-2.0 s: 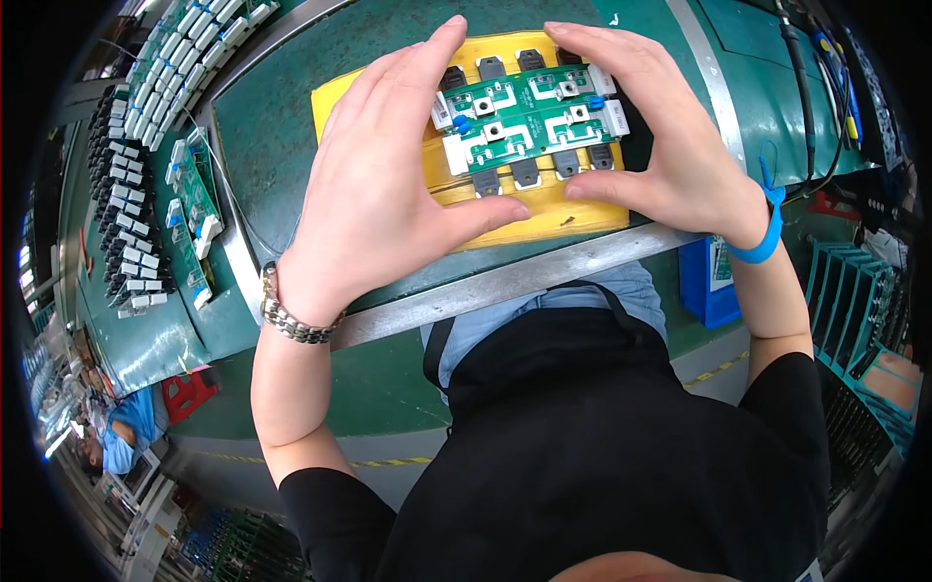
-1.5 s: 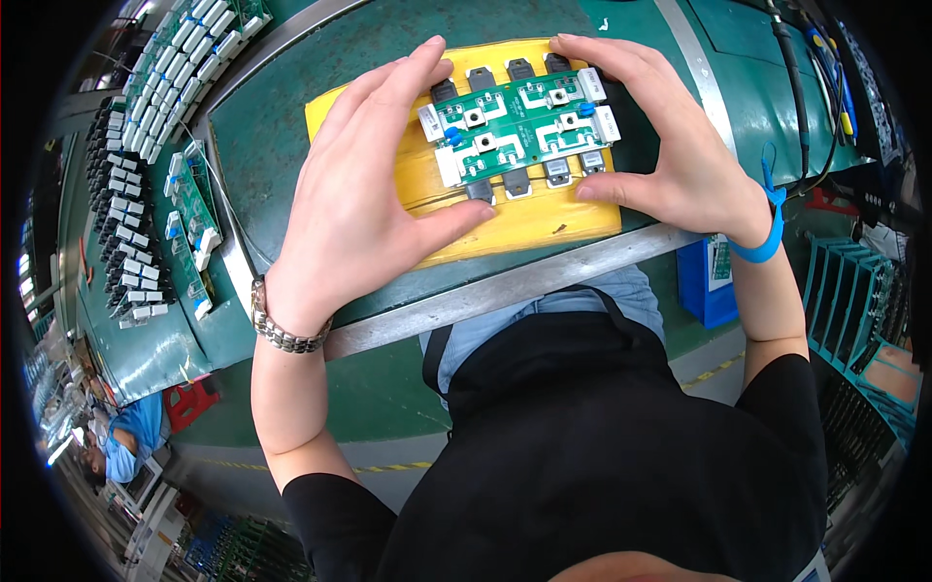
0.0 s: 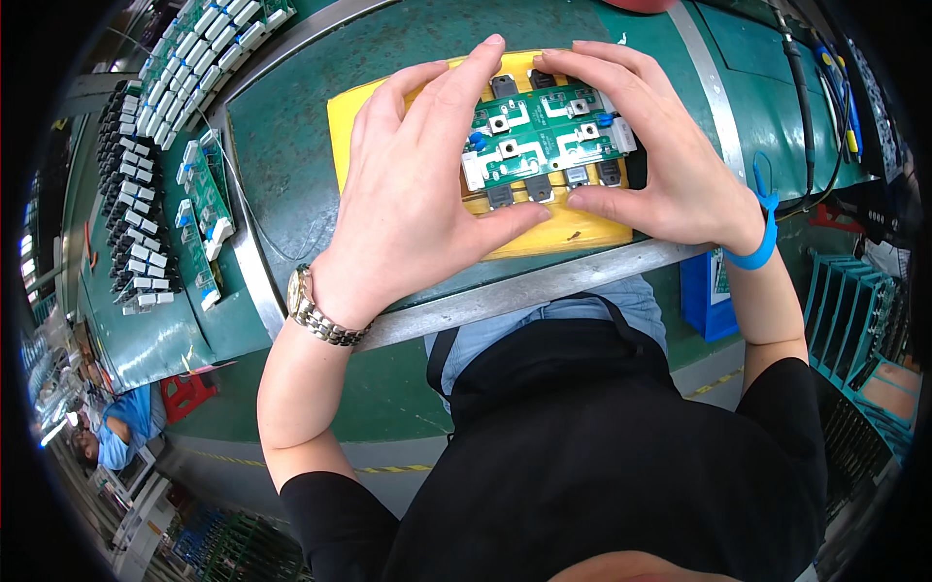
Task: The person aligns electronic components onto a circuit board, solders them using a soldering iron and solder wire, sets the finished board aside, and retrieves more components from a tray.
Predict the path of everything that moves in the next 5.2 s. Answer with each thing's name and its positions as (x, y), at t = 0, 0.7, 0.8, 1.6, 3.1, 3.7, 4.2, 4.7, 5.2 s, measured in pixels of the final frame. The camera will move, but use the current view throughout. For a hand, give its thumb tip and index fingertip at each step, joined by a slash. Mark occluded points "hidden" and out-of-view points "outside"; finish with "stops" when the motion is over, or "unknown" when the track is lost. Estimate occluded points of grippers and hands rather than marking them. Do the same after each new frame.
black-handled soldering iron: (792, 52) (792, 52) (792, 52) (792, 52) (855, 148) (739, 167) (779, 158) (691, 126) (716, 140)
thin silver solder wire: (248, 211) (248, 211) (248, 211) (248, 211) (270, 198) (245, 114) (311, 128) (335, 150) (326, 143)
left hand: (500, 198)/(500, 45) (471, 208)/(468, 38) (471, 209)/(467, 38) (481, 211)/(452, 39) (383, 265)/(386, 260) (471, 152)/(469, 151) (454, 161)/(495, 152) (510, 194)/(524, 131) (491, 165)/(502, 124)
right hand: (582, 185)/(557, 65) (590, 208)/(569, 52) (604, 199)/(594, 45) (822, 96)/(792, 63) (865, 183)/(852, 149) (711, 220)/(730, 201) (774, 187)/(792, 143) (608, 196)/(656, 152) (675, 194)/(699, 148)

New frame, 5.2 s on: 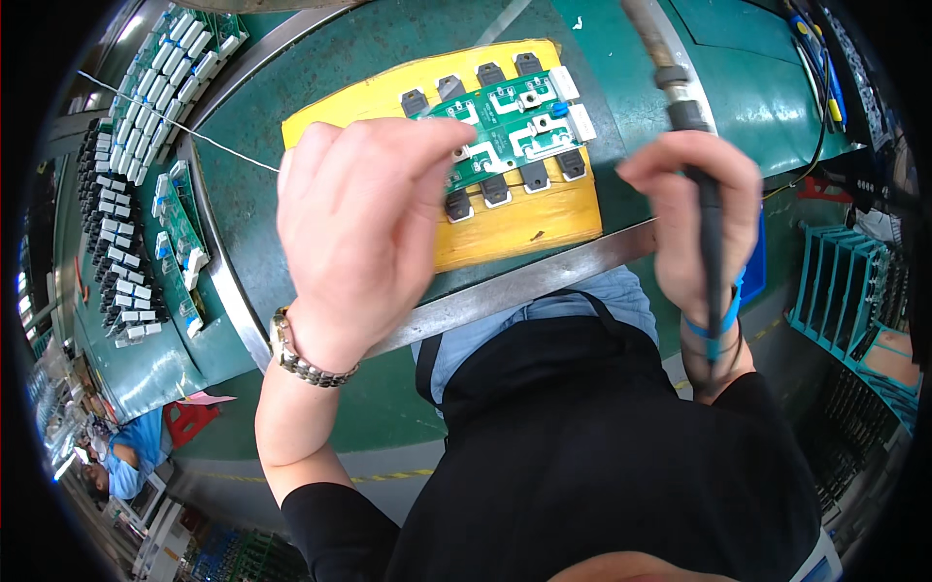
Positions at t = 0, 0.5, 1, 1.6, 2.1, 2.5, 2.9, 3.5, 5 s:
black-handled soldering iron: (686, 119) (767, 180) (799, 138) (717, 244) (663, 236) (652, 236) (652, 237) (648, 236) (770, 54)
thin silver solder wire: (274, 170) (234, 148) (336, 125) (268, 161) (284, 159) (285, 155) (282, 155) (298, 155) (341, 163)
left hand: (443, 171)/(447, 128) (382, 136)/(388, 126) (488, 179)/(474, 178) (417, 147)/(423, 138) (428, 155)/(433, 143) (436, 154)/(437, 146) (427, 151)/(427, 139) (448, 154)/(449, 142) (489, 247)/(503, 234)
right hand: (642, 181)/(663, 130) (767, 239)/(802, 160) (849, 221)/(811, 115) (739, 284)/(788, 238) (670, 273)/(740, 241) (658, 270)/(728, 240) (660, 270)/(733, 243) (662, 277)/(717, 246) (745, 97)/(760, 56)

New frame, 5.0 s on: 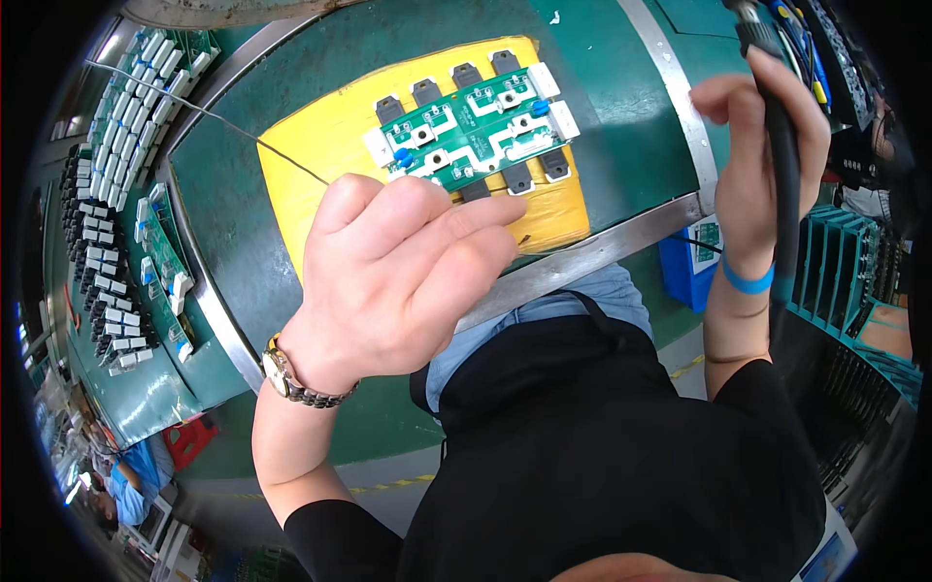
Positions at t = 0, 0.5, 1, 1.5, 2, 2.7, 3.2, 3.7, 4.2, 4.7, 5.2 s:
black-handled soldering iron: (759, 41) (629, 79) (648, 77) (644, 88) (647, 90) (657, 62) (646, 64) outside (674, 54) (535, 10) (571, 33)
thin silver solder wire: (317, 178) (325, 183) (256, 157) (303, 166) (225, 155) (240, 163) (252, 161) (255, 152) (248, 149) (252, 158) (251, 157)
left hand: (475, 255)/(488, 241) (476, 251)/(487, 244) (410, 252)/(411, 244) (447, 257)/(451, 253) (369, 216)/(393, 214) (441, 242)/(387, 67) (422, 224)/(404, 75) (447, 225)/(417, 59) (447, 189)/(415, 74) (444, 218)/(408, 77) (453, 231)/(414, 67)
right hand: (732, 85)/(747, 43) (560, 189)/(601, 116) (571, 178)/(615, 110) (567, 187)/(622, 118) (570, 187)/(626, 115) (587, 164)/(653, 84) (583, 161)/(638, 84) (605, 103)/(636, 24) (647, 136)/(642, 104) (546, 99)/(529, 60) (550, 174)/(548, 99)

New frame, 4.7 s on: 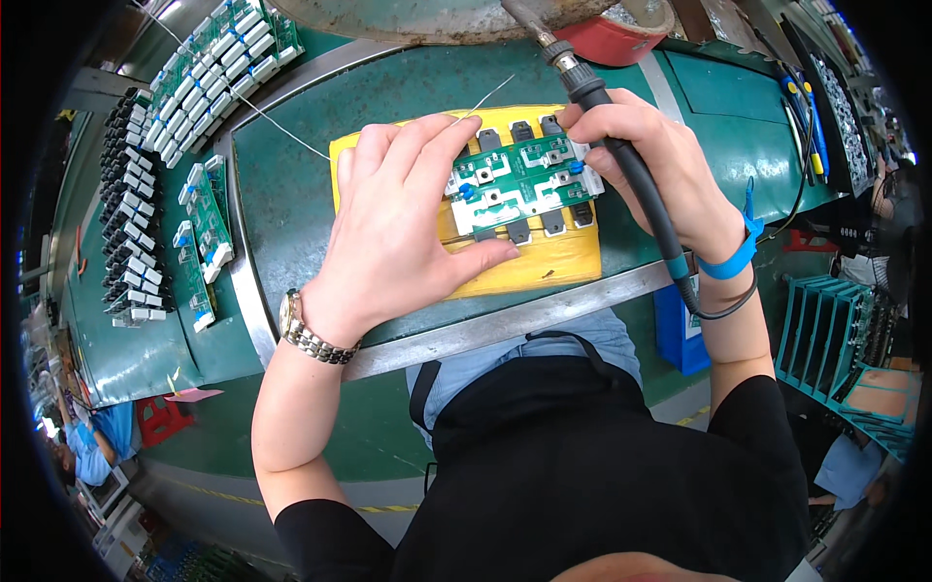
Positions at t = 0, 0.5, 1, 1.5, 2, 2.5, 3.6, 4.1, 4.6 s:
black-handled soldering iron: (585, 87) (610, 112) (585, 122) (737, 190) (732, 196) (715, 207) (713, 201) (683, 257) (689, 272)
thin silver solder wire: (328, 157) (328, 154) (329, 155) (284, 200) (362, 242) (385, 264) (300, 123) (313, 145) (331, 155)
left hand: (480, 248)/(477, 123) (486, 260)/(486, 116) (478, 235)/(479, 115) (407, 246)/(452, 222) (467, 302)/(524, 263) (524, 352)/(567, 334) (401, 174)/(389, 176) (406, 189)/(395, 198) (437, 197)/(425, 205)
right hand: (581, 161)/(574, 128) (577, 222)/(587, 162) (566, 223)/(564, 172) (782, 263)/(760, 166) (782, 252)/(749, 172) (693, 279)/(695, 246) (753, 278)/(729, 188) (704, 275)/(708, 245) (689, 293)/(728, 276)

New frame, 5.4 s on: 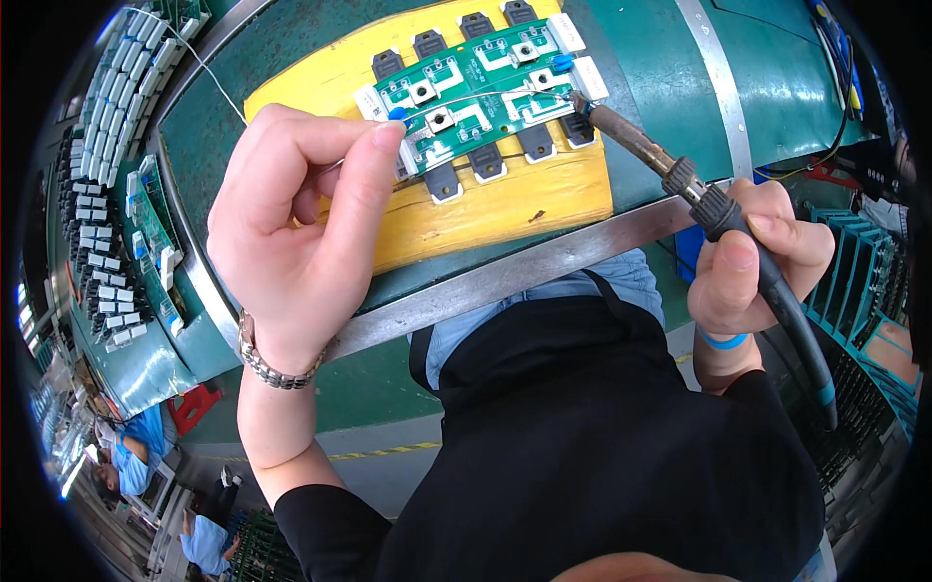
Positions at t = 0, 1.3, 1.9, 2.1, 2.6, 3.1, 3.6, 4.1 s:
black-handled soldering iron: (715, 211) (755, 218) (747, 198) (755, 206) (799, 70) (744, 201) (722, 202) (718, 208)
thin silver solder wire: (245, 122) (370, 147) (287, 177) (255, 169) (306, 139) stops
left hand: (386, 139)/(370, 148) (515, 242)/(508, 231) (435, 211)/(459, 193) (423, 206)/(474, 171) (591, 298)/(642, 253) (619, 237)/(627, 188) (622, 239)/(623, 211) (624, 233)/(619, 212)
right hand: (726, 247)/(757, 220) (756, 261)/(810, 227) (739, 241)/(791, 211) (781, 235)/(796, 203) (850, 95)/(820, 42) (743, 222)/(805, 203) (712, 226)/(777, 204) (708, 244)/(763, 204)

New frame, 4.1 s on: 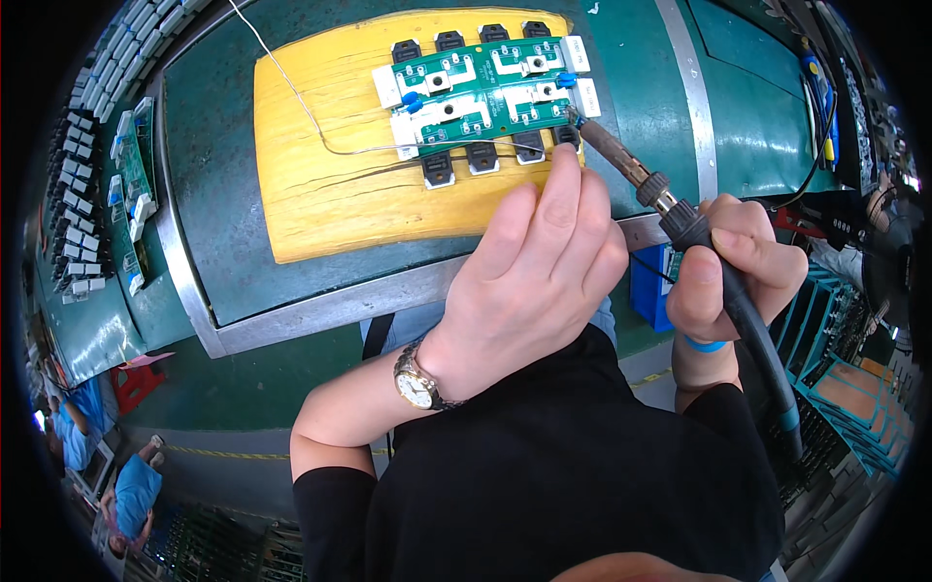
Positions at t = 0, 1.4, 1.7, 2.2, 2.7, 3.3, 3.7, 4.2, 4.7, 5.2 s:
black-handled soldering iron: (684, 226) (719, 81) (715, 75) (742, 74) (762, 92) (754, 158) (742, 186) (772, 65) outside (714, 217)
left hand: (592, 246)/(590, 225) (595, 241)/(588, 227) (594, 239)/(589, 226) (600, 240)/(585, 221) (598, 241)/(587, 227) (483, 197)/(513, 154) (494, 169)/(517, 144) (561, 228)/(591, 194) (561, 220)/(577, 178) (565, 223)/(577, 198)
right hand: (673, 257)/(726, 224) (757, 97)/(763, 65) (755, 92)/(755, 62) (751, 73)/(736, 32) (812, 132)/(797, 75) (788, 194)/(793, 154) (760, 203)/(785, 196) (822, 86)/(791, 45) (811, 11)/outside (702, 268)/(766, 217)

